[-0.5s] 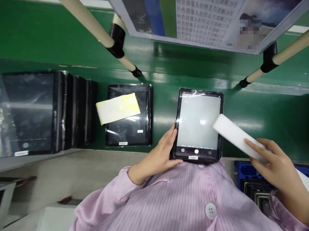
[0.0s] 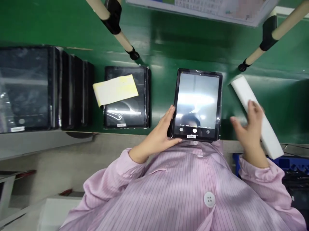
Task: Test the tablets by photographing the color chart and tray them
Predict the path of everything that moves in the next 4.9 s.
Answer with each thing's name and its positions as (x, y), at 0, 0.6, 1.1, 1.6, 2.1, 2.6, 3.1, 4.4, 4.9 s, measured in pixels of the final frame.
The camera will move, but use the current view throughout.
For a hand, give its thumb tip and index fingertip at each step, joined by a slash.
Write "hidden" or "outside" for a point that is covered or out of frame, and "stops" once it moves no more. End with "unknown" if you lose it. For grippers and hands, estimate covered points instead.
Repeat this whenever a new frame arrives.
black tablet in clear film: (197, 105) (199, 107) (203, 110) (210, 83) outside hidden (199, 64) (212, 85) (198, 107)
long white foam strip: (257, 116) (276, 139) stops
left hand: (182, 141)/(172, 106) (189, 136)/(180, 107) (191, 143)/(178, 107) (187, 129)/(150, 84) (192, 126)/(67, 59) (197, 135)/(73, 59) (128, 99)/(122, 62) (158, 112)/(154, 86) (178, 109)/(179, 98)
right hand: (229, 119)/(245, 99) (211, 122)/(224, 100) (222, 118)/(230, 98) (245, 114)/(249, 81) (276, 67)/(228, 31) (285, 71)/(228, 18) unknown

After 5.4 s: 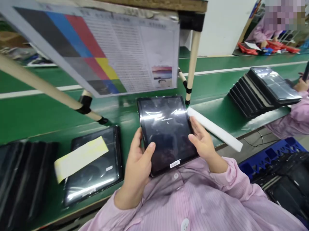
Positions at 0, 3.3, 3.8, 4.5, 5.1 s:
black tablet in clear film: (167, 133) (159, 135) (159, 135) (167, 136) (165, 131)
blue pen: hidden (199, 127) (200, 144) (198, 133) (193, 128)
left hand: (153, 140)/(142, 125) (176, 156)/(171, 138) (179, 160)/(179, 175) (182, 163)/(181, 162) (185, 151)/(183, 149)
right hand: (188, 134)/(190, 116) (176, 127)/(183, 136) (173, 156)/(188, 162) (178, 128)/(180, 132) (178, 126)/(185, 133)

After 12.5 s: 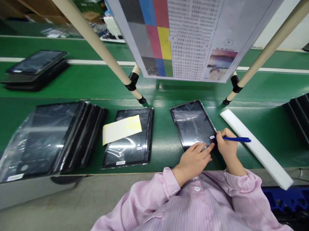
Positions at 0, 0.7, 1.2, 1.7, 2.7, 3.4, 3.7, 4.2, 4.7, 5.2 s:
blue pen: (233, 139) (232, 139) (248, 149) (175, 155) (183, 127) (184, 128) (188, 129) (187, 129) (178, 126) (178, 127)
black tablet with yellow label sheet: (128, 137) (128, 137) (128, 137) (135, 134) (145, 133) (142, 134) stops
left hand: (211, 158)/(209, 154) (211, 159)/(210, 155) (204, 167)/(200, 165) (108, 142)/(117, 149) (163, 154)/(163, 152) (164, 154)/(164, 154) stops
right hand: (218, 131)/(223, 141) (217, 130)/(222, 140) (230, 132)/(225, 136) (166, 148)/(168, 147) (164, 123)/(168, 126) (162, 128)/(172, 130) (167, 125)/(171, 126) (166, 125)/(171, 127) (160, 128)/(170, 133) (161, 129)/(170, 134)

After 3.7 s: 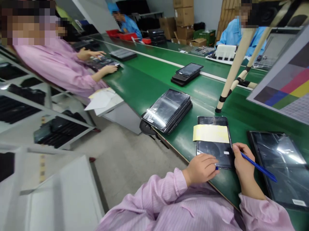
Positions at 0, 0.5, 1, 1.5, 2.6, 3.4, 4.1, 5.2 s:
blue pen: (256, 165) (255, 164) (247, 155) (246, 156) (247, 155) (246, 156) (248, 156) (249, 157)
right hand: (233, 146)/(233, 148) (233, 145)/(232, 149) (227, 145)/(232, 154) (228, 146)/(232, 155) (229, 146)/(233, 156) (230, 147)/(234, 157) stops

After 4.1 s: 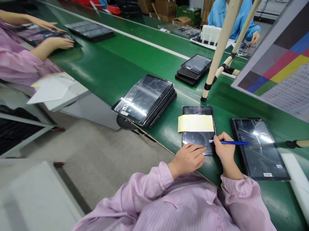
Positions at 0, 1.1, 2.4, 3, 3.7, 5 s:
blue pen: (231, 142) (232, 143) (234, 144) (233, 144) (233, 144) (242, 164)
left hand: (205, 158)/(203, 158) (204, 159)/(203, 158) (205, 158)/(203, 158) (204, 158)/(202, 158) (204, 158)/(202, 158) (190, 150)/(192, 152)
right hand: (215, 136)/(220, 144) (216, 135)/(220, 144) (218, 135)/(222, 144) (218, 135)/(221, 144) (218, 136)/(222, 144) (227, 145)/(222, 149)

